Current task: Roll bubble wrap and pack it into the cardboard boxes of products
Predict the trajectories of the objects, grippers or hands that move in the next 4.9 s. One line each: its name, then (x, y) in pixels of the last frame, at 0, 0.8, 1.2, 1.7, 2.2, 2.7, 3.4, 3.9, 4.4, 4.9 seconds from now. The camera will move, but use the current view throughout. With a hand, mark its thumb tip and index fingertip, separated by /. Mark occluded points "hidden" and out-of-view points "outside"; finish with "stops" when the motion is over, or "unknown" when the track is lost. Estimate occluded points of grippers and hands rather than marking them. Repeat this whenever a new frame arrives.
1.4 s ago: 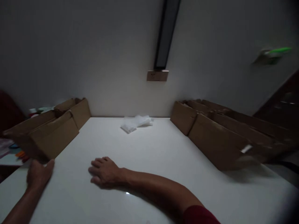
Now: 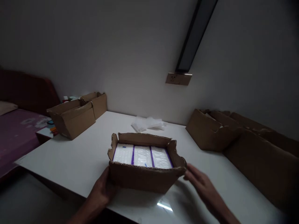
cardboard box of tissue packs: (146, 163) (150, 147) (150, 146) (145, 143) (143, 135) (146, 135) stops
bubble wrap sheet: (155, 123) (155, 123) (170, 113) (185, 165) (191, 157) (180, 170) (179, 191) (177, 181) (172, 187) (172, 192)
left hand: (118, 181)/(117, 164) (130, 152)/(130, 148) (128, 154)/(129, 151) (126, 157)/(125, 150) (127, 146)/(123, 139) (158, 196)/(172, 182) (163, 212)/(170, 214) (167, 176)/(168, 169) (165, 200)/(173, 189) (167, 206)/(174, 193)
right hand: (186, 168)/(178, 166) (159, 122)/(160, 122) (171, 118)/(170, 117) (200, 168)/(193, 163) (176, 159)/(172, 152) (181, 179)/(176, 178) (196, 181)/(188, 173) (202, 214)/(197, 198) (186, 207)/(179, 201) (184, 209)/(176, 199)

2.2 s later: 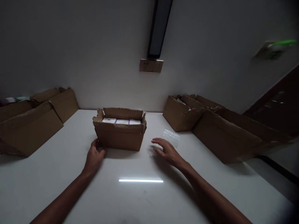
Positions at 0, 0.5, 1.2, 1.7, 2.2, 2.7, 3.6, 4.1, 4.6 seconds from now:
cardboard box of tissue packs: (120, 129) (120, 131) (120, 131) (120, 131) (120, 131) (120, 131) (120, 131) (123, 130) (115, 159)
bubble wrap sheet: (167, 141) (159, 154) (158, 174) (156, 166) (153, 172) (153, 177) (153, 191) (163, 174) (149, 137)
left hand: (104, 146)/(99, 138) (139, 188)/(151, 171) (145, 202)/(151, 202) (147, 165)/(148, 158) (146, 190)/(152, 177) (147, 196)/(153, 181) (147, 194)/(141, 168) (106, 128)/(113, 123) (92, 177)/(104, 176)
right hand: (154, 146)/(151, 140) (159, 165)/(156, 163) (171, 164)/(165, 158) (177, 192)/(172, 180) (164, 190)/(158, 187) (162, 193)/(155, 186) (157, 195)/(153, 171) (169, 178)/(163, 169) (143, 140)/(147, 140)

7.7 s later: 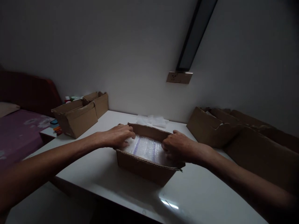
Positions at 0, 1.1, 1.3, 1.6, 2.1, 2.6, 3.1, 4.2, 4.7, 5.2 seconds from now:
cardboard box of tissue packs: (147, 156) (161, 144) (127, 139) (117, 124) (110, 108) (107, 108) stops
cardboard box with white and blue snack bags: (210, 128) (210, 128) (210, 128) (210, 128) (210, 128) (210, 128) (210, 128) (163, 162) (146, 137) (148, 136)
bubble wrap sheet: (146, 148) (107, 102) stops
bubble wrap sheet: (158, 121) (158, 121) (158, 121) (158, 121) (158, 121) (158, 121) (158, 121) (158, 121) (158, 121) (163, 117)
left hand: (126, 143)/(133, 143) (134, 151)/(131, 138) (111, 149)/(107, 140) (111, 145)/(104, 132) (109, 123)/(105, 120) (111, 123)/(109, 120) (118, 133)/(117, 130) (140, 176)/(133, 159) (134, 149)/(128, 140) (134, 147)/(129, 141)
right hand: (172, 152)/(173, 156) (178, 159)/(179, 160) (148, 144)/(147, 139) (128, 129)/(129, 121) (110, 124)/(116, 117) (110, 121)/(111, 119) (152, 139)/(154, 137) (214, 176)/(201, 166) (170, 136)/(164, 144) (165, 118)/(166, 116)

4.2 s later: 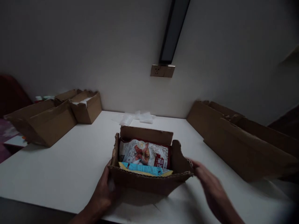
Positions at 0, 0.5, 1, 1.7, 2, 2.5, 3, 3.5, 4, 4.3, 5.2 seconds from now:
cardboard box with white and blue snack bags: (147, 162) (130, 136) stops
bubble wrap sheet: (145, 117) (145, 117) (149, 112) (169, 163) (167, 161) (167, 175) (164, 182) (165, 194) (165, 192) (164, 203) (149, 186)
left hand: (123, 181)/(117, 162) (118, 151)/(112, 141) (118, 148)/(114, 142) (112, 159)/(107, 144) (134, 194)/(148, 179) (155, 185)/(156, 164) (154, 199)/(160, 184) (154, 209)/(162, 191) (153, 210)/(154, 184) (159, 215)/(158, 197) (154, 193)/(149, 183)
right hand: (194, 171)/(182, 161) (154, 133)/(149, 141) (150, 113)/(152, 112) (187, 181)/(177, 173) (176, 186)/(169, 182) (186, 207)/(181, 193) (180, 207)/(175, 197) (174, 211)/(166, 198) (173, 207)/(166, 194) (169, 204)/(164, 201) (156, 201)/(154, 183)

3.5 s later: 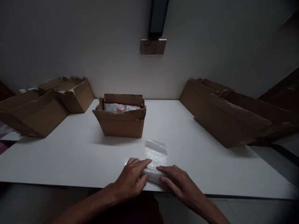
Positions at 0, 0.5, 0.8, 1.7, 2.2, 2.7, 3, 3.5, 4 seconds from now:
cardboard box with white and blue snack bags: (121, 116) (121, 116) (121, 116) (121, 116) (124, 117) (126, 115) (127, 115) (129, 115) (115, 115)
bubble wrap sheet: (155, 163) (155, 160) (152, 168) (138, 157) (131, 86) (124, 113) (123, 110) stops
left hand: (146, 175)/(153, 161) (145, 175)/(146, 156) (148, 177)/(149, 165) (144, 162)/(140, 156) (107, 120)/(100, 110) (106, 126)/(102, 117) (106, 127)/(101, 119) (113, 125)/(108, 116) (102, 130)/(94, 122)
right hand: (163, 174)/(157, 166) (161, 171)/(156, 163) (158, 169)/(154, 168) (147, 169)/(144, 155) (143, 95)/(144, 97) (131, 112)/(131, 115) (131, 106)/(128, 108) (144, 124)/(145, 122) (133, 121)/(134, 120)

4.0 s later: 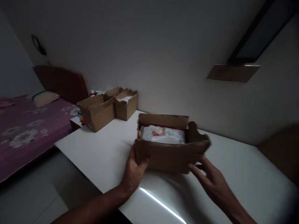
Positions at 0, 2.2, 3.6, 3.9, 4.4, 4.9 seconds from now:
cardboard box with white and blue snack bags: (167, 144) (106, 120) stops
cardboard box with red snack bags: hidden hidden (199, 145) (200, 145) (188, 144) (188, 144)
bubble wrap sheet: hidden (162, 126) (162, 126) (162, 126) (162, 145) (160, 192)
left hand: (148, 155)/(140, 141) (142, 179)/(146, 170) (158, 141)/(160, 131) (159, 124)/(157, 121) unknown

